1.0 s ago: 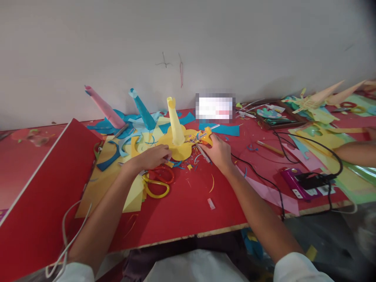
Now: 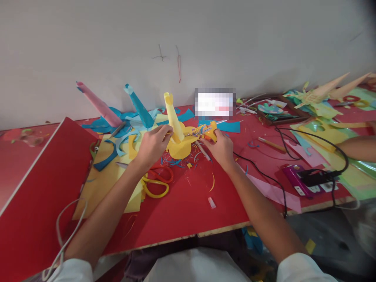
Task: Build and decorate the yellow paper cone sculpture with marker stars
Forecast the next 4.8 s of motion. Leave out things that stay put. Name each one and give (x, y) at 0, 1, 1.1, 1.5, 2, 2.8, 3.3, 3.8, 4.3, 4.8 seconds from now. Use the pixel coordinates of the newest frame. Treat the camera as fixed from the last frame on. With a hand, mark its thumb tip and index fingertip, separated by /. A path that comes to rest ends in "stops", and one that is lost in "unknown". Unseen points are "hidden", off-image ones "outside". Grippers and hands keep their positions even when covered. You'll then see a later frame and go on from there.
yellow hot glue gun: (209, 132) (212, 130) (211, 131) (210, 131) (208, 132) (204, 134) (197, 137) stops
left hand: (170, 134)/(172, 134) (179, 150)/(180, 154) (179, 155)/(180, 158) (180, 159)/(183, 160) (181, 159)/(183, 160) (188, 158)/(181, 152) stops
right hand: (202, 138)/(210, 135) (205, 135)/(213, 133) (204, 136)/(213, 133) (203, 137)/(211, 135) (202, 138)/(210, 135) (200, 141)/(207, 135) (195, 145)/(201, 138) stops

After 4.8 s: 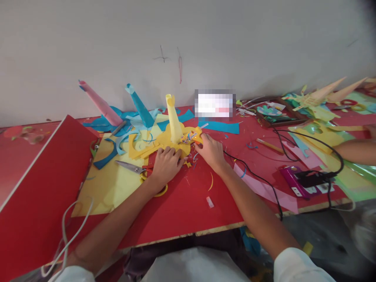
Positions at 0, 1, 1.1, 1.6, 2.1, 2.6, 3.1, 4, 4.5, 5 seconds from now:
yellow paper cone with flower base: (175, 128) (175, 128) (175, 128) (175, 128) (175, 128) (175, 128) (175, 128) (174, 126) (169, 122) (177, 131)
yellow hot glue gun: (196, 136) (199, 136) (200, 136) (196, 137) (198, 138) (197, 136) (201, 134) (216, 128) stops
yellow paper strip: hidden hidden hidden hidden hidden hidden (184, 159) (191, 146) (190, 138) hidden
left hand: (186, 158)/(180, 154) (185, 158)/(180, 155) (185, 158)/(180, 155) (185, 158)/(180, 155) (185, 158)/(180, 154) (185, 158)/(180, 154) (180, 156)/(180, 154) (176, 120)/(172, 109) (171, 112)/(163, 106) (181, 123)/(176, 116)
right hand: (196, 144)/(200, 139) (204, 143)/(202, 140) (205, 143)/(203, 140) (198, 144)/(200, 140) (200, 144)/(201, 141) (201, 144)/(202, 140) (202, 141)/(206, 138) (212, 136)/(218, 132) stops

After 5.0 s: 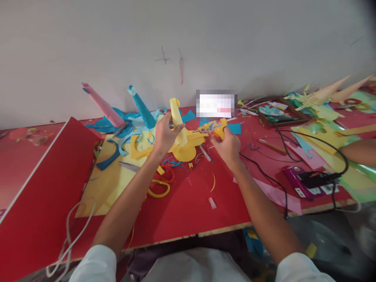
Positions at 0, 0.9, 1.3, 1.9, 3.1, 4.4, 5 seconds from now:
yellow hot glue gun: (218, 129) (207, 135) (204, 137) (199, 138) stops
yellow paper strip: (160, 170) (160, 170) (152, 166) (157, 163) (161, 138) (166, 151) (175, 156)
left hand: (184, 124)/(178, 117) (156, 155)/(159, 154) (156, 162)/(155, 161) (154, 161)/(146, 160) (154, 142)/(158, 141) (163, 149)/(166, 149) (172, 155)/(174, 158)
right hand: (213, 135)/(219, 134) (200, 144)/(207, 138) (199, 145)/(206, 138) (203, 145)/(202, 142) stops

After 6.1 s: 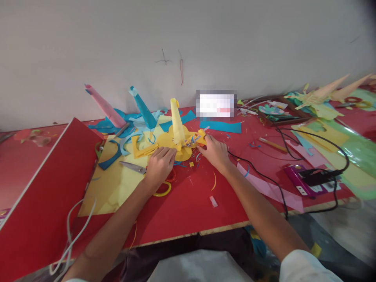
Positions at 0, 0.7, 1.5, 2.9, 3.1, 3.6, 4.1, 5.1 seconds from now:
yellow hot glue gun: (199, 138) (200, 137) (199, 139) (199, 138) (197, 138) (196, 139) (196, 139) (210, 133)
left hand: (175, 153)/(176, 155) (178, 159)/(179, 162) (186, 163)/(183, 160) (185, 162)/(184, 161) (185, 162)/(183, 160) (186, 162)/(183, 161) (186, 162)/(184, 161) (182, 123)/(179, 111)
right hand: (199, 146)/(203, 138) (200, 145)/(205, 139) (200, 145)/(204, 139) (202, 144)/(204, 139) (201, 145)/(203, 140) (200, 145)/(201, 141) (203, 145)/(201, 141) (207, 139)/(213, 136)

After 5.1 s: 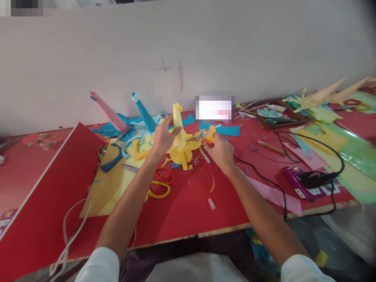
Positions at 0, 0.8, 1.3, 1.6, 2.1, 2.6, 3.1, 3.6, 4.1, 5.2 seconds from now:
yellow paper cone with flower base: (180, 136) (174, 139) (168, 127) (177, 134) (179, 136) stops
yellow hot glue gun: (209, 136) (213, 133) (215, 131) (215, 132) (211, 134) (203, 138) (198, 141) stops
yellow paper strip: (184, 161) (195, 153) (197, 128) hidden hidden hidden hidden hidden hidden hidden
left hand: (181, 127)/(179, 115) (181, 127)/(174, 120) (174, 121)/(167, 120) (183, 130)/(176, 126) (149, 138)/(150, 139) (147, 154)/(144, 153) (154, 148)/(153, 150) (157, 150)/(156, 150) (155, 151)/(153, 145) (147, 147)/(145, 145)
right hand: (206, 141)/(212, 139) (207, 138)/(215, 137) (208, 136)/(216, 136) (208, 137)/(216, 136) (205, 139)/(213, 138) (200, 145)/(207, 141) (200, 148)/(203, 143) (203, 148)/(201, 143) stops

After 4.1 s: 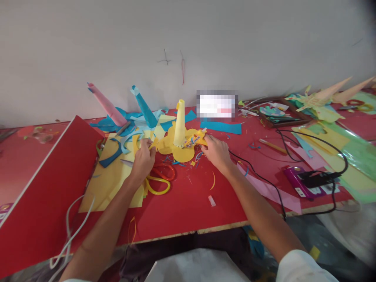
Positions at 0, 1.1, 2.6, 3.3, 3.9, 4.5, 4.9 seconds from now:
yellow paper strip: (154, 143) (146, 142) (182, 149) (185, 163) stops
left hand: (155, 147)/(153, 141) (146, 144)/(145, 142) (181, 158)/(183, 161) (187, 164)/(182, 160) stops

